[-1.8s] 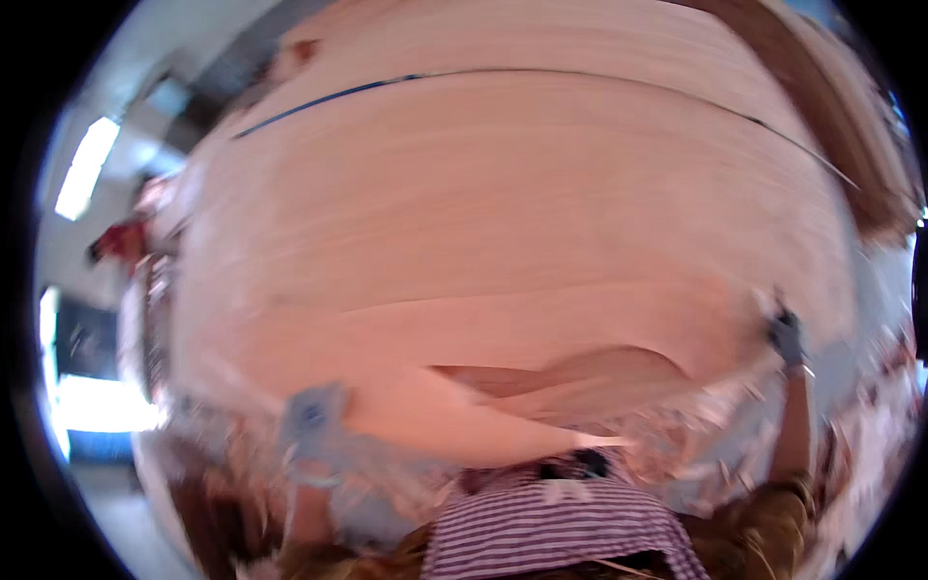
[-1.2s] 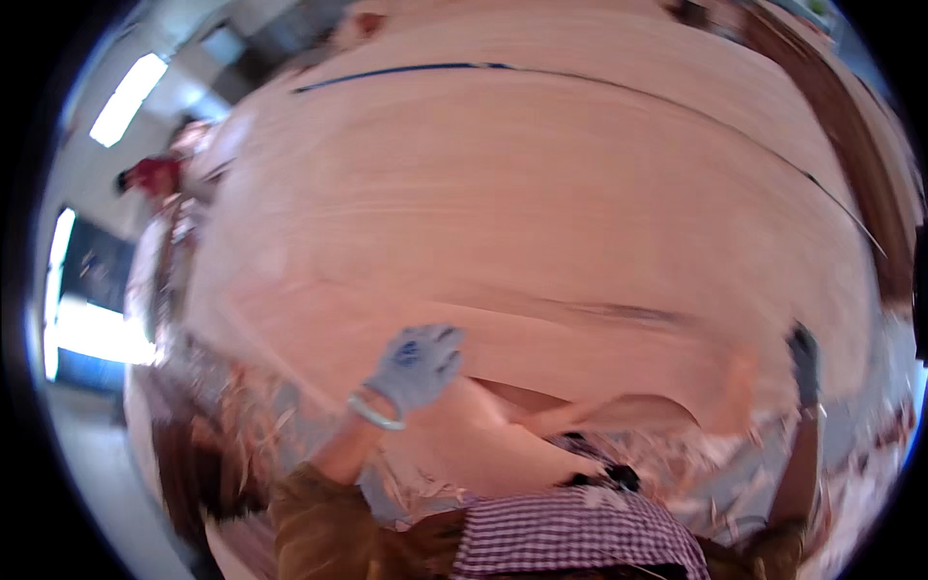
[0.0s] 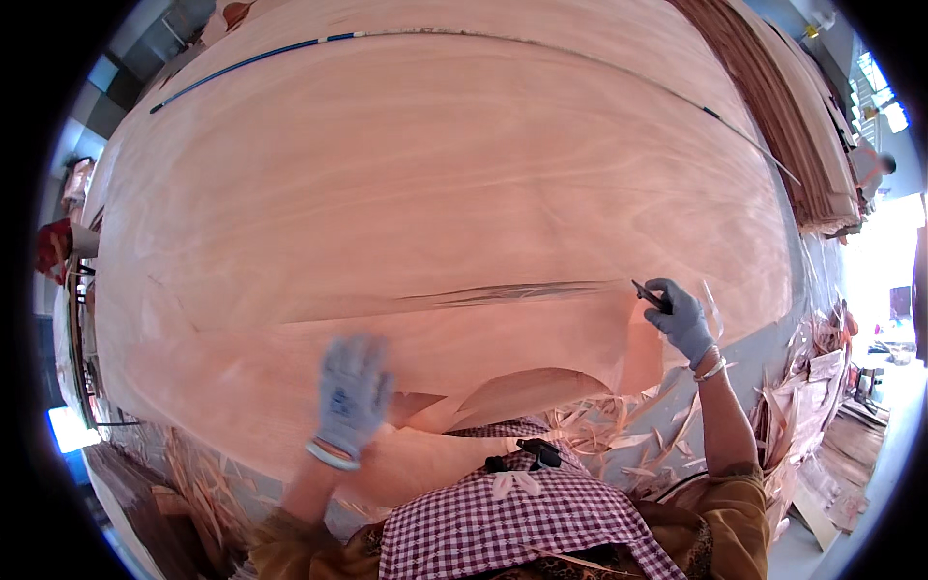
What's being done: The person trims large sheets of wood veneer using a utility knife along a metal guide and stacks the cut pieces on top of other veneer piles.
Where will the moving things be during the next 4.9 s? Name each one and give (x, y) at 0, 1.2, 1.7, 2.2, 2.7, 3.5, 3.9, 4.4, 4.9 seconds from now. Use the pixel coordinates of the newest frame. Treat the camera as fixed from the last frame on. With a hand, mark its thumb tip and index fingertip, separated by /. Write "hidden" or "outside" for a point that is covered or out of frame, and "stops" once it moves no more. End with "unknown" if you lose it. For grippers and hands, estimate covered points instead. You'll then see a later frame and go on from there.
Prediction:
black utility knife: (651, 297) (555, 284) (415, 316) (409, 308) (472, 328) (670, 284) (437, 294) (487, 271) (606, 277)
long torn veneer sheet: (413, 367) (361, 364) stops
left hand: (386, 379)/(375, 339) (412, 339)/(384, 303) (396, 326)/(375, 300) (393, 325)/(374, 297) (414, 313)/(374, 296) (417, 316)/(370, 299) (421, 312)/(364, 294) stops
right hand: (650, 312)/(653, 286) (579, 305)/(578, 294) (425, 326)/(444, 320) (429, 323)/(442, 314) (503, 341)/(509, 332) (682, 286)/(685, 282) (476, 295)/(478, 292) (513, 270)/(517, 267) (621, 285)/(630, 284)

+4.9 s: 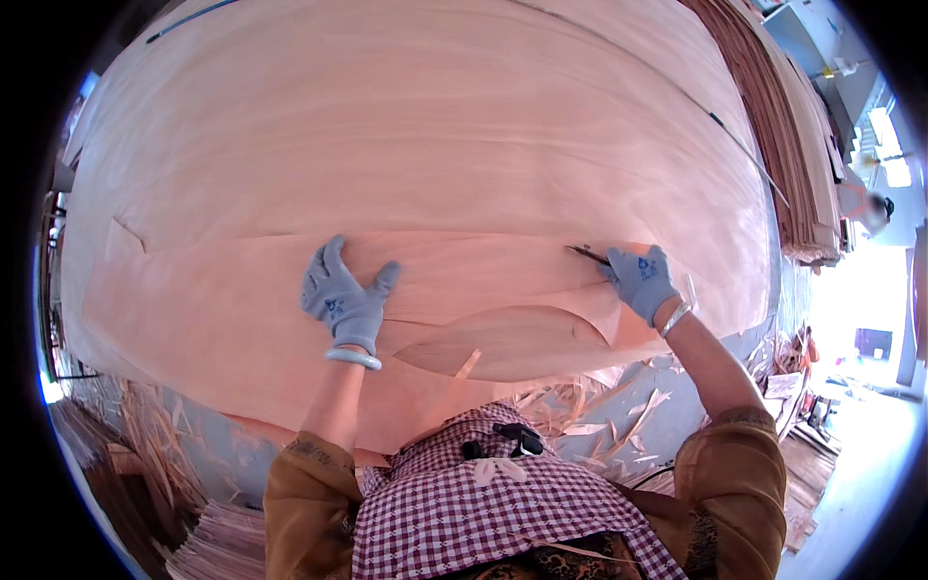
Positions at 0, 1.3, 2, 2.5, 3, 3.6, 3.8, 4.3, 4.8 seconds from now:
black utility knife: (592, 257) (664, 384) (485, 250) (488, 251) (479, 253) (482, 254) (483, 254) (472, 253) (701, 306)
long torn veneer sheet: (326, 319) (316, 329) (277, 342) (277, 342) (271, 329) outside hidden (233, 44) (233, 44)
long white tape strip: (692, 294) (692, 294) (692, 294) (692, 294) (692, 294) (692, 294) (692, 294) (692, 294) (688, 315)
left hand: (394, 267)/(338, 241) (390, 268)/(345, 233) (374, 264)/(352, 245) (259, 391)/(220, 384) (250, 406)/(246, 406) unknown
right hand: (607, 267)/(615, 268) (658, 404)/(654, 401) (486, 269)/(492, 263) (489, 267)/(497, 264) (483, 272)/(492, 264) (485, 271)/(488, 266) (486, 271)/(490, 268) (481, 267)/(483, 262) (680, 311)/(683, 315)

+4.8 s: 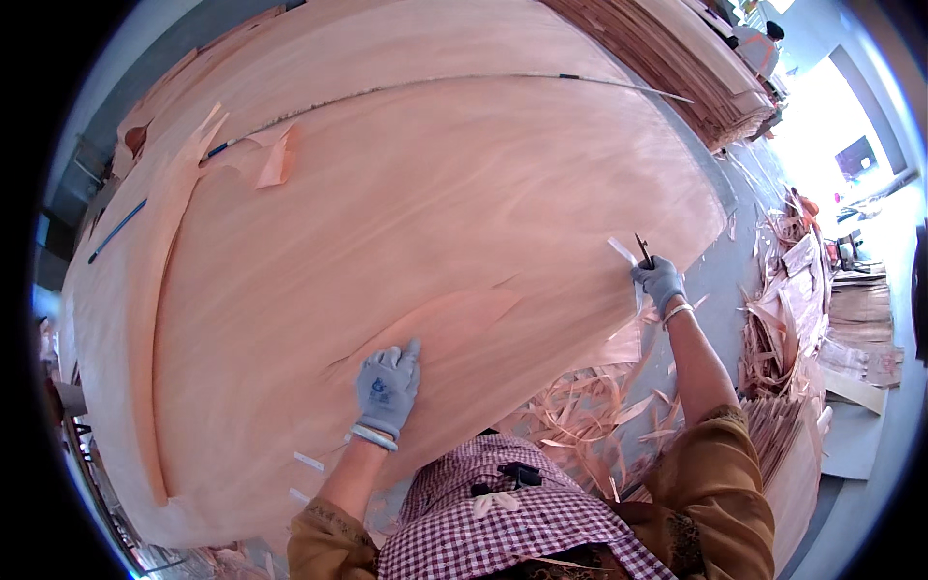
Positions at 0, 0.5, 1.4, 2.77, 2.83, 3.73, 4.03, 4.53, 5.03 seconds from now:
black utility knife: (645, 252) (545, 303) (538, 272) (525, 301) (529, 299) (477, 399) (373, 357) (346, 356) (372, 381)
long white tape strip: (634, 270) (518, 324) (525, 302) (525, 319) (529, 318) (453, 424) (398, 403) (398, 409) hidden
left hand: (414, 366)/(412, 348) (420, 362)/(419, 347) (472, 325)/(473, 319) (495, 330)/(508, 309) (495, 328)/(509, 308) (385, 400)/(378, 377) (336, 423)/(324, 404) (348, 401)/(335, 376) (361, 408)/(359, 387)
right hand: (627, 269)/(633, 271) (532, 326)/(529, 320) (528, 294)/(523, 292) (531, 319)/(533, 316) (532, 319)/(533, 315) (464, 413)/(462, 405) (376, 376)/(375, 376) (352, 375)/(358, 371) (383, 397)/(387, 393)

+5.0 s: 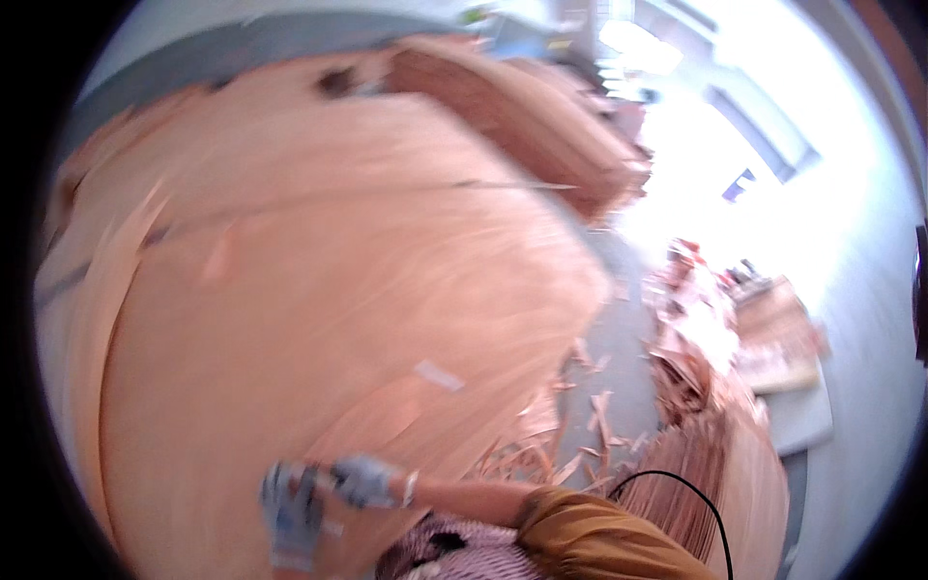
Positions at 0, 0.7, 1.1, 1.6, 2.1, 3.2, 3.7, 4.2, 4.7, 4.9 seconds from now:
black utility knife: (328, 470) (318, 469) (317, 469) (324, 471) (338, 530) (319, 434) (404, 395) (422, 422) (389, 376) (399, 374)
long white tape strip: hidden hidden hidden hidden hidden (371, 484) (424, 462) (430, 489) (421, 453) (423, 445)
left hand: (323, 496)/(318, 476) (323, 512)/(300, 483) (327, 507)/(301, 476) (336, 504)/(315, 482) (336, 505)/(320, 480) (320, 471)/(312, 446) (333, 462)/(327, 437) (410, 455)/(404, 429) (386, 422)/(379, 401) (390, 410)/(386, 389)
right hand: (341, 483)/(343, 480) (331, 484)/(332, 486) (330, 488)/(333, 489) (332, 486)/(337, 487) (346, 537)/(345, 532) (329, 451)/(336, 447) (398, 424)/(398, 424) (422, 443)/(426, 442) (387, 394)/(399, 399) (394, 398)/(398, 401)

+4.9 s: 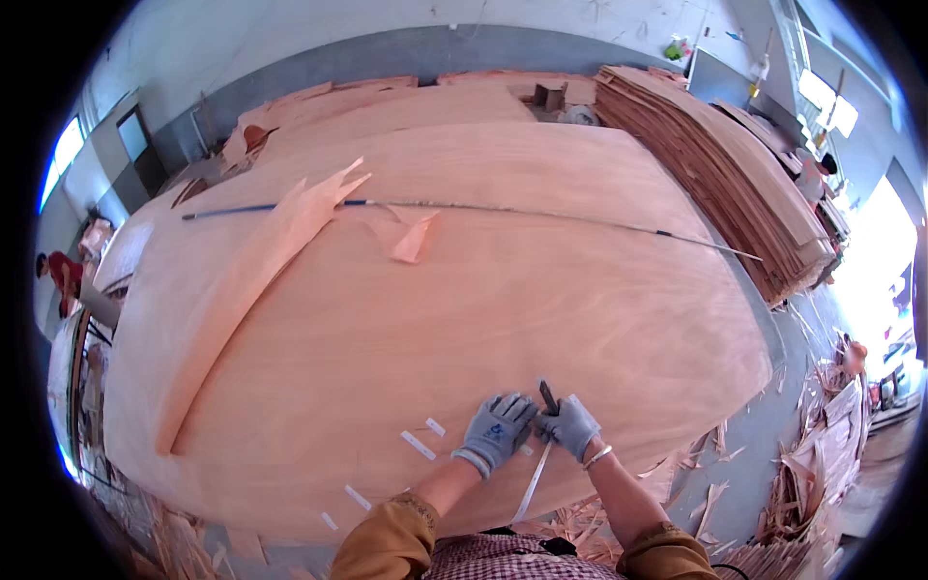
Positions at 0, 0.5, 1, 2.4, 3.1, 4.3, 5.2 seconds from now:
black utility knife: (548, 397) (519, 458) (333, 566) (80, 406) (69, 406) (99, 379) (111, 396)
long white tape strip: (538, 468) (445, 528) (328, 576) (95, 438) hidden (99, 377) hidden
left hand: (525, 426)/(530, 407) (519, 432)/(530, 405) outside outside (120, 513)/(122, 511) (105, 378)/(110, 378) (109, 358)/(110, 358)
right hand: (534, 417)/(536, 421) (496, 493)/(493, 496) outside (81, 414)/(82, 410) (69, 414)/(70, 416) (97, 379)/(100, 378) (109, 390)/(112, 392)

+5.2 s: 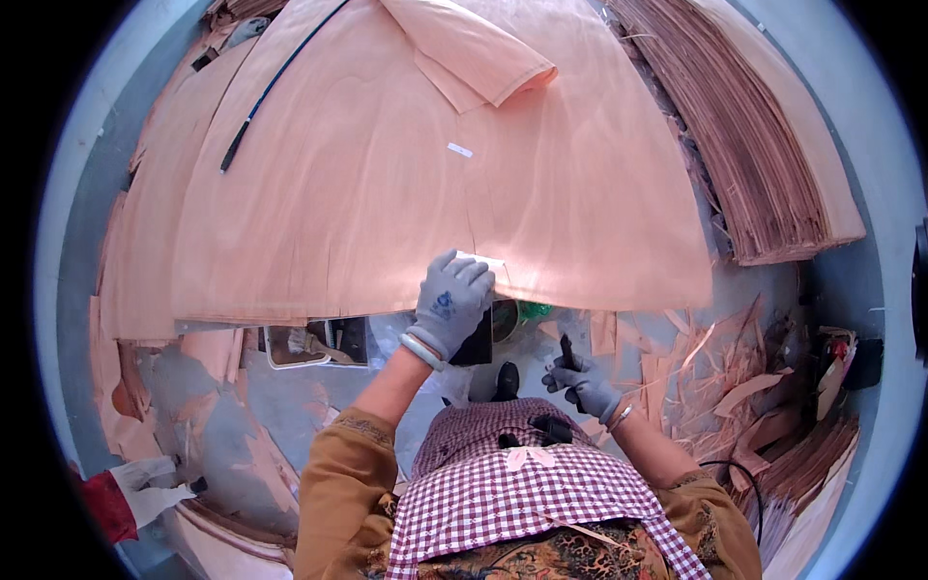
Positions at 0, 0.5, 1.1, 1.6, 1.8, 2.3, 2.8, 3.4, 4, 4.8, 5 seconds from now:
black utility knife: (567, 354) (582, 361) (598, 368) (575, 385) (562, 381) (461, 358) (427, 343) (446, 359) (291, 300) (269, 240) (300, 225)
long torn veneer sheet: (471, 51) (471, 51) (471, 51) (445, 32) (349, 21) (218, 144) (217, 201) (231, 170) (252, 236) (209, 202) (208, 280)
left hand: (488, 290)/(490, 279) (483, 298)/(485, 274) (522, 133)/(515, 126) (417, 48)/(409, 42) (249, 79)/(245, 78) (173, 316)/(171, 315) (238, 326)/(226, 299) (214, 291)/(212, 286) (190, 346)/(190, 341) (176, 338)/(174, 309) (161, 422)/(162, 412)
right hand: (556, 368)/(552, 368) (562, 301)/(554, 308) (582, 366)/(577, 366) (569, 398)/(564, 394) (560, 397)/(549, 390) (458, 379)/(450, 376) (417, 364)/(412, 357) (436, 375)/(431, 374) (281, 317)/(284, 320) (259, 257)/(262, 262) (292, 248)/(295, 251)

